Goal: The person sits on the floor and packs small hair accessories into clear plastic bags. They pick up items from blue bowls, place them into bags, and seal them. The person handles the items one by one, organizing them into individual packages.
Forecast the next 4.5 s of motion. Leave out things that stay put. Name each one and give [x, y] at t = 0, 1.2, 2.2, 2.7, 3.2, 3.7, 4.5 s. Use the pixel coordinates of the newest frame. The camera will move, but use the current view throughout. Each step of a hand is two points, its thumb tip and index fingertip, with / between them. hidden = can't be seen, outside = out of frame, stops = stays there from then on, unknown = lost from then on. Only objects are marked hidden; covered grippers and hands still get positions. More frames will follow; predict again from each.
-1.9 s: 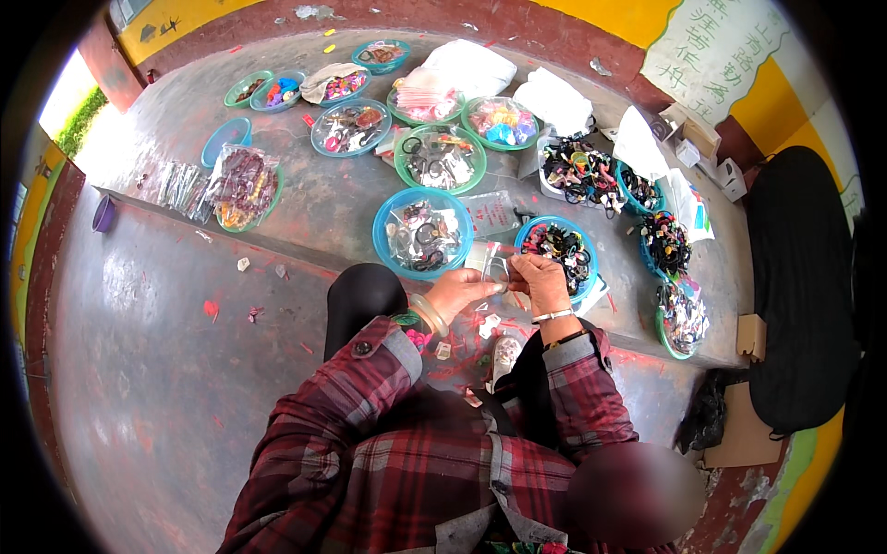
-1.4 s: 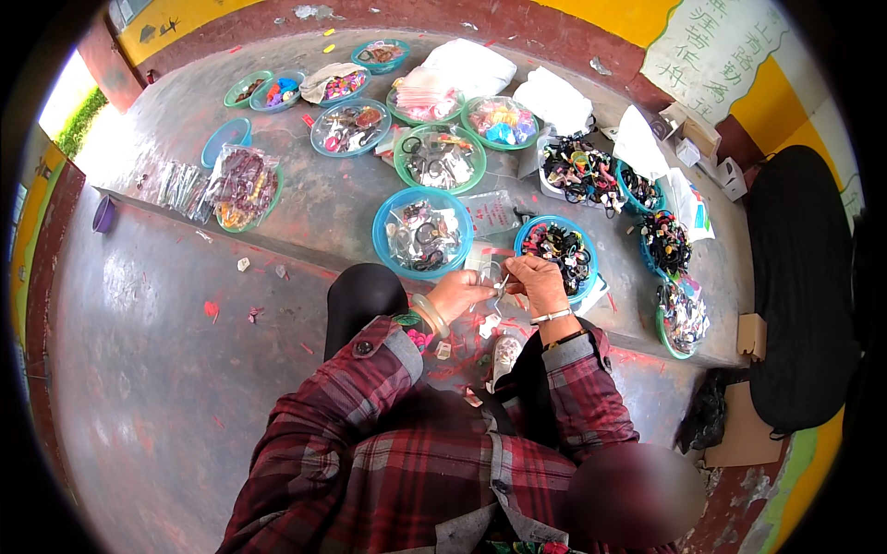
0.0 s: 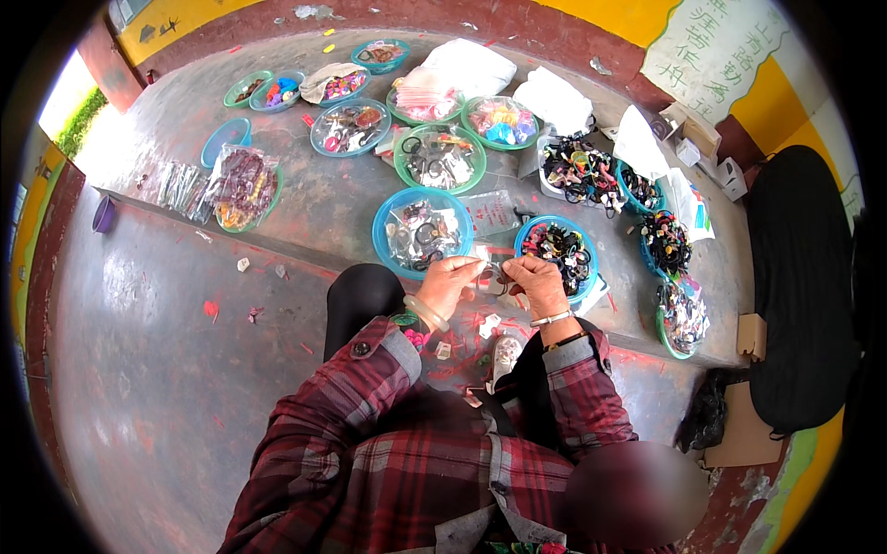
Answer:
small clear plastic bag with hair tie: [492, 274] [488, 287] [492, 282] [490, 285] [487, 299] [482, 303] [477, 303]
thin red adhesive backing strip: [496, 256] hidden [489, 260] hidden hidden hidden [478, 286]
left hand: [478, 263]/[485, 264] [479, 276]/[489, 273] [478, 270]/[485, 270] [474, 271]/[479, 271] [471, 282]/[479, 283] [462, 288]/[471, 287] [476, 299]/[482, 295]
right hand: [508, 264]/[503, 268] [489, 286]/[488, 279] [499, 273]/[497, 272] [494, 276]/[493, 275] [491, 288]/[489, 284] [487, 295]/[484, 293] [489, 300]/[488, 293]

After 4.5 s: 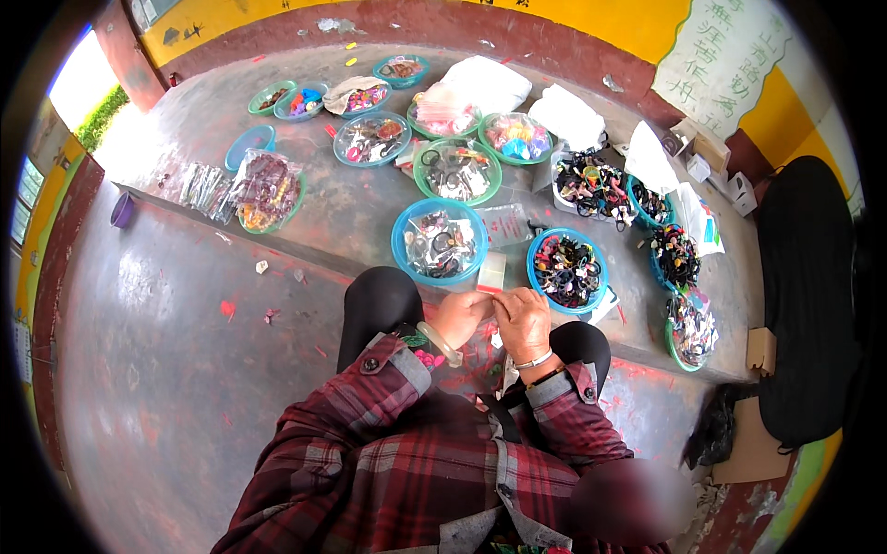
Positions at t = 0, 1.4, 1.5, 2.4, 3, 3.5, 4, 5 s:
small clear plastic bag with hair tie: [489, 307] [487, 335] [487, 335] [492, 319] [492, 324] [494, 318] [492, 325] [475, 307]
thin red adhesive backing strip: [491, 291] hidden hidden [490, 294] hidden hidden hidden [609, 308]
left hand: [488, 304]/[495, 300] [486, 313]/[495, 307] [486, 313]/[495, 307] [486, 302]/[489, 299] [488, 309]/[493, 304] [488, 304]/[491, 298] [486, 310]/[492, 302] [473, 287]/[483, 290]
right hand: [501, 304]/[500, 297] [498, 311]/[501, 310] [498, 311]/[500, 310] [503, 304]/[502, 299] [500, 308]/[501, 306] [502, 304]/[503, 301] [500, 309]/[499, 305] [623, 314]/[622, 313]

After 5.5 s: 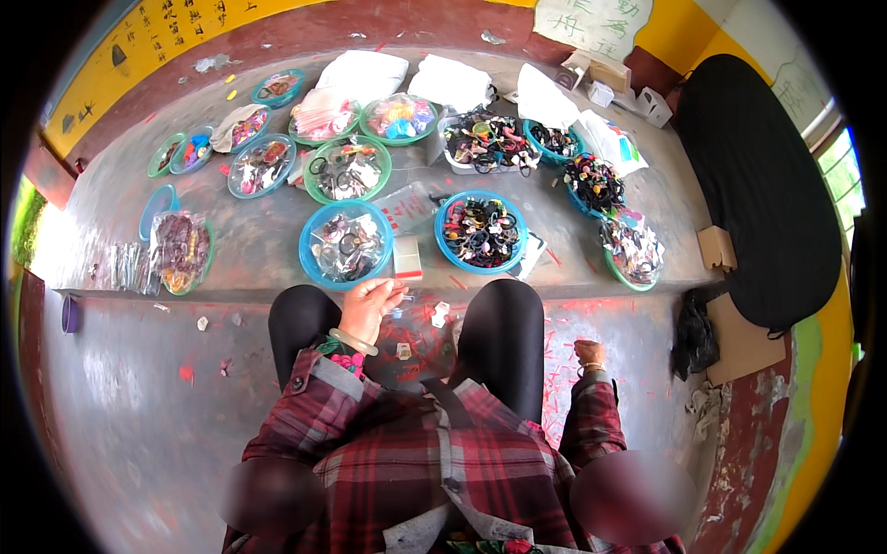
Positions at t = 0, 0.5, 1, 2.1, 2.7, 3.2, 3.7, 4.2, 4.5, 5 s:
right hand: [576, 341]/[575, 343] [585, 331]/[575, 328] [577, 322]/[574, 315] [596, 351]/[597, 357] [585, 285]/[560, 280] [577, 255]/[544, 256] [569, 247]/[532, 230] [573, 249]/[546, 242] [477, 263]/[466, 249] [426, 284]/[424, 284]

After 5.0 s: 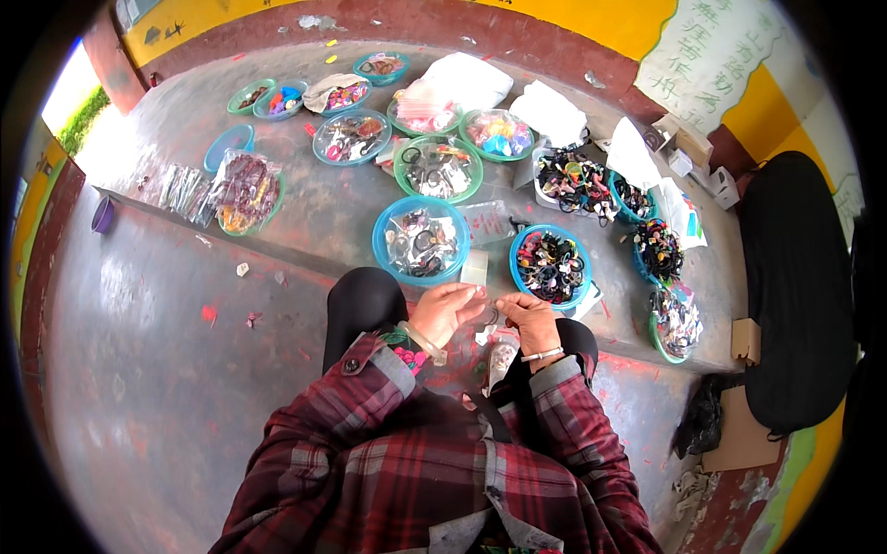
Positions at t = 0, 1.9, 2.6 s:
left hand: [467, 289]/[478, 290] [477, 303]/[483, 303] [483, 308]/[487, 310]

